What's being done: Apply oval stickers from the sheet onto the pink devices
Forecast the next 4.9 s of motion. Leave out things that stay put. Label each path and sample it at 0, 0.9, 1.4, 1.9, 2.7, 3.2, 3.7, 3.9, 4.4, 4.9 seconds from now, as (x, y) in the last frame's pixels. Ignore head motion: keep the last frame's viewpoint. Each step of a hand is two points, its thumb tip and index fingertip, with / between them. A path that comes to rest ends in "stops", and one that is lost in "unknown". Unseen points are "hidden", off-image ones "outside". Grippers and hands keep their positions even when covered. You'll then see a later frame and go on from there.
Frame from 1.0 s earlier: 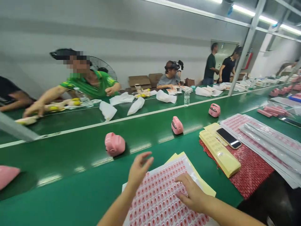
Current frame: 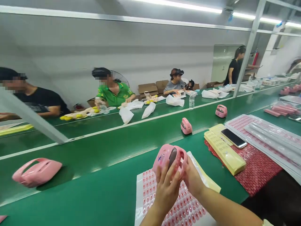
pink device with handle: (170, 163) (174, 176) (179, 178) (176, 176) (174, 176) (169, 176) (167, 171) (167, 170) (153, 210) (162, 191)
left hand: (175, 176)/(181, 172) (162, 175)/(165, 166) (166, 173)/(172, 167) (169, 175)/(167, 166) unknown
right hand: (183, 162)/(178, 152) (225, 150)/(224, 148) (224, 149)/(226, 154) (179, 174)/(183, 175) (185, 179)/(183, 180) (229, 142)/(230, 147) outside/(189, 219) outside/(189, 221) outside (197, 209)/(200, 212)

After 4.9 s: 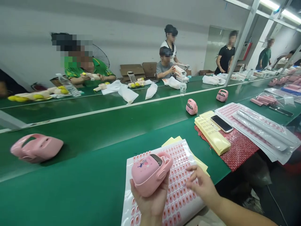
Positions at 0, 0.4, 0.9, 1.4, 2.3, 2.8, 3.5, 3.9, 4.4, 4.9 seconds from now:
pink device with handle: (150, 173) (163, 169) (162, 171) (160, 173) (142, 178) (146, 177) (161, 191) (163, 190) (162, 190) (165, 193)
left hand: (135, 179)/(146, 161) (149, 173)/(158, 161) (151, 175)/(162, 162) (153, 176)/(162, 158) (129, 186)/(136, 165) (133, 188)/(136, 168) (165, 207)/(150, 176) (165, 207)/(151, 176) (166, 206)/(151, 176) (168, 205)/(156, 180)
right hand: (185, 185)/(188, 188) (172, 167)/(173, 172) (173, 169)/(172, 174) (168, 175)/(171, 153) (179, 224)/(174, 217) (176, 214)/(179, 211) (158, 178)/(162, 177) (161, 179)/(165, 177) (167, 178)/(162, 178) (160, 174)/(154, 162)

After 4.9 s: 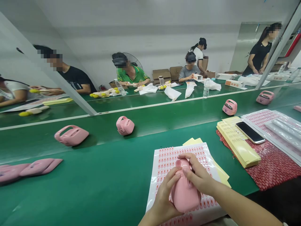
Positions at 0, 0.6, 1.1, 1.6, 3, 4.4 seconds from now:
pink device with handle: (185, 189) (187, 182) (182, 180) (176, 190) (182, 119) (192, 112)
pink device with handle: (125, 126) (125, 126) (125, 126) (125, 126) (125, 126) (144, 119)
left hand: (186, 201)/(178, 174) (193, 207)/(183, 170) (189, 204)/(180, 173) (183, 205)/(172, 181) (178, 165)/(181, 161) (148, 118)/(150, 119)
right hand: (183, 170)/(177, 157) (190, 173)/(184, 155) (186, 174)/(176, 160) (183, 186)/(165, 175) (186, 114)/(188, 114) (185, 151)/(181, 147)

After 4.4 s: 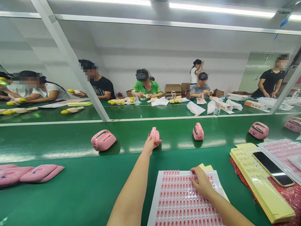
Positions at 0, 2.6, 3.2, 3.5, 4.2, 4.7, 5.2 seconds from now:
pink device with handle: (154, 136) (179, 195) (194, 202) (194, 202) (173, 197) (165, 195) (166, 196)
left hand: (158, 134)/(159, 135) (162, 185)/(169, 176) (182, 191)/(179, 181) (182, 191)/(177, 181) (157, 191)/(161, 180) (147, 189)/(154, 177) (145, 195)/(157, 180)
right hand: (193, 179)/(189, 173) (262, 172)/(264, 177) (198, 198)/(200, 201) (197, 196)/(198, 201) (265, 171)/(266, 176) (249, 189)/(248, 182) outside

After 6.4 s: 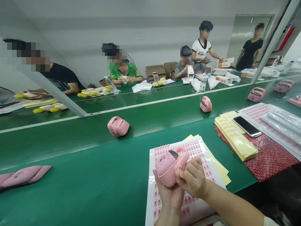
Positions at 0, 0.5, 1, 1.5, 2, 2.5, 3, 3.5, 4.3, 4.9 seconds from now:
pink device with handle: (171, 166) (170, 166) (172, 165) (171, 166) (171, 170) (156, 166) (182, 180) (187, 185) (187, 186) (190, 194)
left hand: (159, 170)/(172, 158) (159, 171)/(171, 163) (160, 169)/(172, 159) (160, 169)/(172, 155) (160, 167)/(171, 157) (137, 172)/(149, 157) (185, 198)/(172, 174) (189, 199)/(181, 182) (192, 200)/(179, 180) (197, 215)/(184, 180)
right hand: (179, 170)/(181, 180) (179, 169)/(182, 180) (179, 168)/(182, 178) (178, 171)/(178, 175) (177, 171)/(177, 153) (188, 213)/(186, 214) (196, 174)/(193, 180) (193, 179)/(195, 186) (194, 193)/(188, 185) (193, 195)/(192, 187)

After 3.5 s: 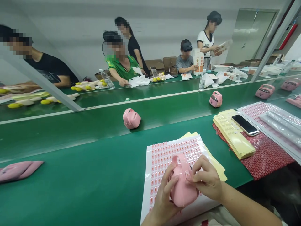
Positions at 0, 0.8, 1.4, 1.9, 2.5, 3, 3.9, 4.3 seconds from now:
pink device with handle: (183, 183) (183, 184) (187, 192) (190, 200) (192, 202) (190, 200) (178, 178) (174, 173)
left hand: (185, 196)/(177, 180) (188, 197)/(175, 178) (193, 213)/(180, 178) outside/(181, 180) outside/(183, 182) outside/(183, 178) (175, 183)/(178, 179) (171, 178)/(180, 174)
right hand: (190, 177)/(191, 185) (190, 192)/(185, 183) (189, 194)/(188, 186) (193, 205)/(192, 190) (197, 207)/(197, 191) (194, 197)/(193, 194) (192, 175)/(193, 178) (190, 171)/(191, 175)

